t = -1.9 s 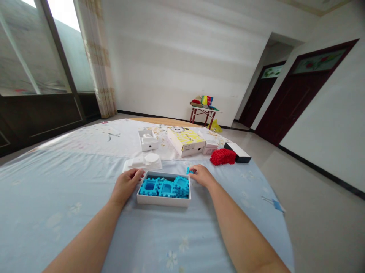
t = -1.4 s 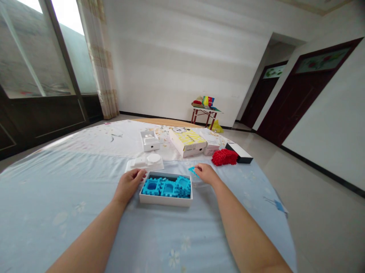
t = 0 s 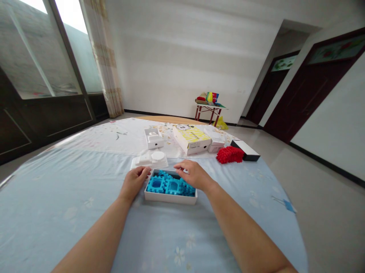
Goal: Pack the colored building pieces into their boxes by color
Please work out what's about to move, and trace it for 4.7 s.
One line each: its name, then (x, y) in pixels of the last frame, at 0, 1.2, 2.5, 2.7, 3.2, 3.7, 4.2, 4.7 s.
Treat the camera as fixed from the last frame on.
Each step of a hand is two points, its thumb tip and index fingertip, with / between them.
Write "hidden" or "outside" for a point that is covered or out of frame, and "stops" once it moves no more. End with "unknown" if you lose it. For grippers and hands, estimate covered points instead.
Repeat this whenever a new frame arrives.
white molded insert with round bump: (150, 160) (150, 160) (169, 165) (172, 171) (172, 179) stops
left hand: (152, 168)/(152, 173) (144, 160)/(138, 153) (164, 177)/(156, 160) (166, 184)/(161, 165) (160, 193)/(161, 165) (156, 192)/(158, 168) (157, 192)/(160, 169) (155, 191)/(155, 164)
right hand: (177, 172)/(173, 169) (200, 172)/(197, 176) (193, 170)/(190, 163) (190, 173)/(190, 161) (188, 180)/(188, 164) (186, 192)/(186, 167) (187, 195)/(186, 168) (194, 190)/(192, 163)

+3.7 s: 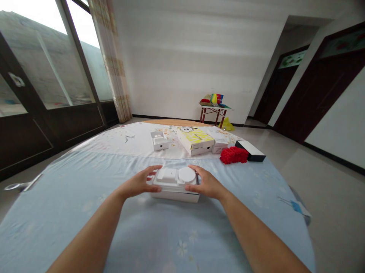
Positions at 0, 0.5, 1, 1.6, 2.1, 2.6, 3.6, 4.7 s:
white box of blue pieces: (176, 194) (176, 194) (176, 194) (175, 192) (177, 190) (177, 187) (176, 152) (179, 151)
white molded insert with round bump: (175, 177) (176, 178) (176, 178) (176, 178) (176, 177) (177, 173) (177, 145) (179, 144)
left hand: (160, 189)/(163, 168) (161, 189)/(164, 168) (159, 189)/(159, 164) (160, 187)/(163, 168) (158, 189)/(160, 166) (157, 185)/(157, 164) (153, 175)/(154, 166) (156, 149)/(154, 140)
right hand: (188, 190)/(188, 166) (189, 192)/(188, 167) (195, 188)/(194, 162) (195, 198)/(192, 165) (198, 203)/(192, 164) (197, 197)/(193, 165) (177, 159)/(190, 149) (196, 176)/(192, 172)

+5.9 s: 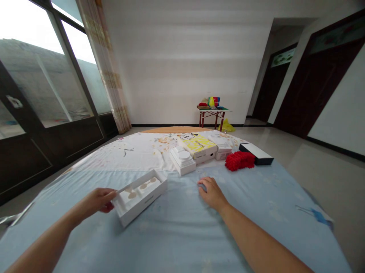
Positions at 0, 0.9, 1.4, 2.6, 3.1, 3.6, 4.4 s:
shallow white box: (141, 199) (180, 211) (179, 212) (179, 214) (181, 210) (181, 203) (181, 203)
white insert with tan patches: (141, 192) (180, 203) (178, 203) (162, 179) (167, 178) stops
left hand: (122, 193)/(121, 198) (159, 188)/(164, 194) (160, 188)/(160, 200) (162, 190)/(163, 202) (161, 188)/(163, 193) (168, 173)/(168, 176) (232, 157)/(228, 159)
right hand: (202, 188)/(198, 184) (184, 171)/(181, 171) (189, 213)/(182, 198) (167, 176)/(167, 165) (240, 161)/(238, 156) (256, 164)/(252, 161) (255, 149)/(248, 154)

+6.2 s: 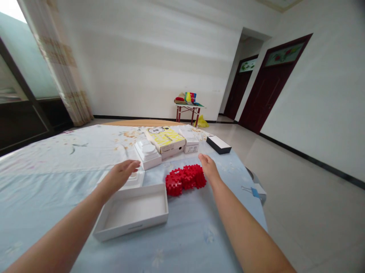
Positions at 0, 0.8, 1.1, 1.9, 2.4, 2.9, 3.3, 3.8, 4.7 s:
shallow white box: (133, 212) (132, 212) (132, 212) (131, 211) (131, 211) (131, 210) (133, 212) (122, 216) (122, 216)
black box with white top: (219, 145) (219, 145) (219, 145) (219, 145) (217, 144) (206, 145) (205, 148) stops
left hand: (140, 162)/(142, 166) (116, 189)/(121, 193) stops
right hand: (200, 155)/(198, 157) (208, 155)/(206, 155) (201, 152)/(200, 151) (218, 155)/(226, 151) (219, 149)/(231, 143) (205, 150)/(217, 144) (183, 160)/(181, 154) (168, 201)/(164, 173) (171, 193)/(167, 173)

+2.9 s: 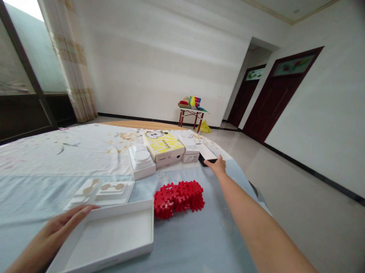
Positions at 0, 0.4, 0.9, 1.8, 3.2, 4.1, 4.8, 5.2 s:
shallow white box: (107, 237) (111, 239) (99, 242) (98, 242) (101, 244) (99, 252) (101, 246) (100, 248)
red square building piece: hidden hidden hidden (163, 203) (162, 202) (72, 253) (72, 257) (72, 257)
red gear-shaped building piece: hidden hidden hidden hidden hidden (109, 253) (109, 253) (115, 243)
left hand: (92, 208)/(96, 210) (93, 211)/(103, 210) (80, 217)/(93, 211) (81, 216)/(92, 212) (76, 210)/(87, 215) (79, 215)/(76, 229) (81, 216)/(83, 226) (80, 216)/(81, 227)
right hand: (206, 161)/(220, 155) (178, 175)/(178, 167) (155, 227)/(155, 188) (160, 217)/(159, 189) (161, 211)/(158, 186) (66, 268)/(81, 224) (112, 228)/(103, 218) (125, 241)/(117, 232)

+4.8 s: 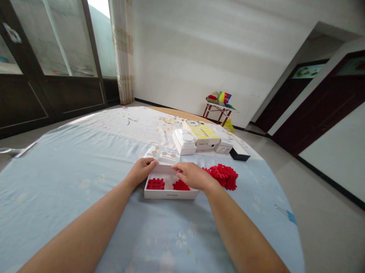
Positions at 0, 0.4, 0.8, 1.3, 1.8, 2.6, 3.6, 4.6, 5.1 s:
red gear-shaped building piece: (181, 186) (180, 185) (174, 182) (173, 184) (176, 181) (172, 187) stops
red square building piece: hidden hidden hidden hidden hidden (206, 173) (205, 164) (158, 181) (157, 181)
right hand: (178, 176)/(170, 169) (183, 187)/(176, 181) (177, 187)/(174, 181) (175, 192)/(169, 179) (182, 178)/(175, 175) (205, 182)/(201, 162) (201, 174)/(199, 156) (162, 183)/(159, 168) (161, 187)/(159, 173)

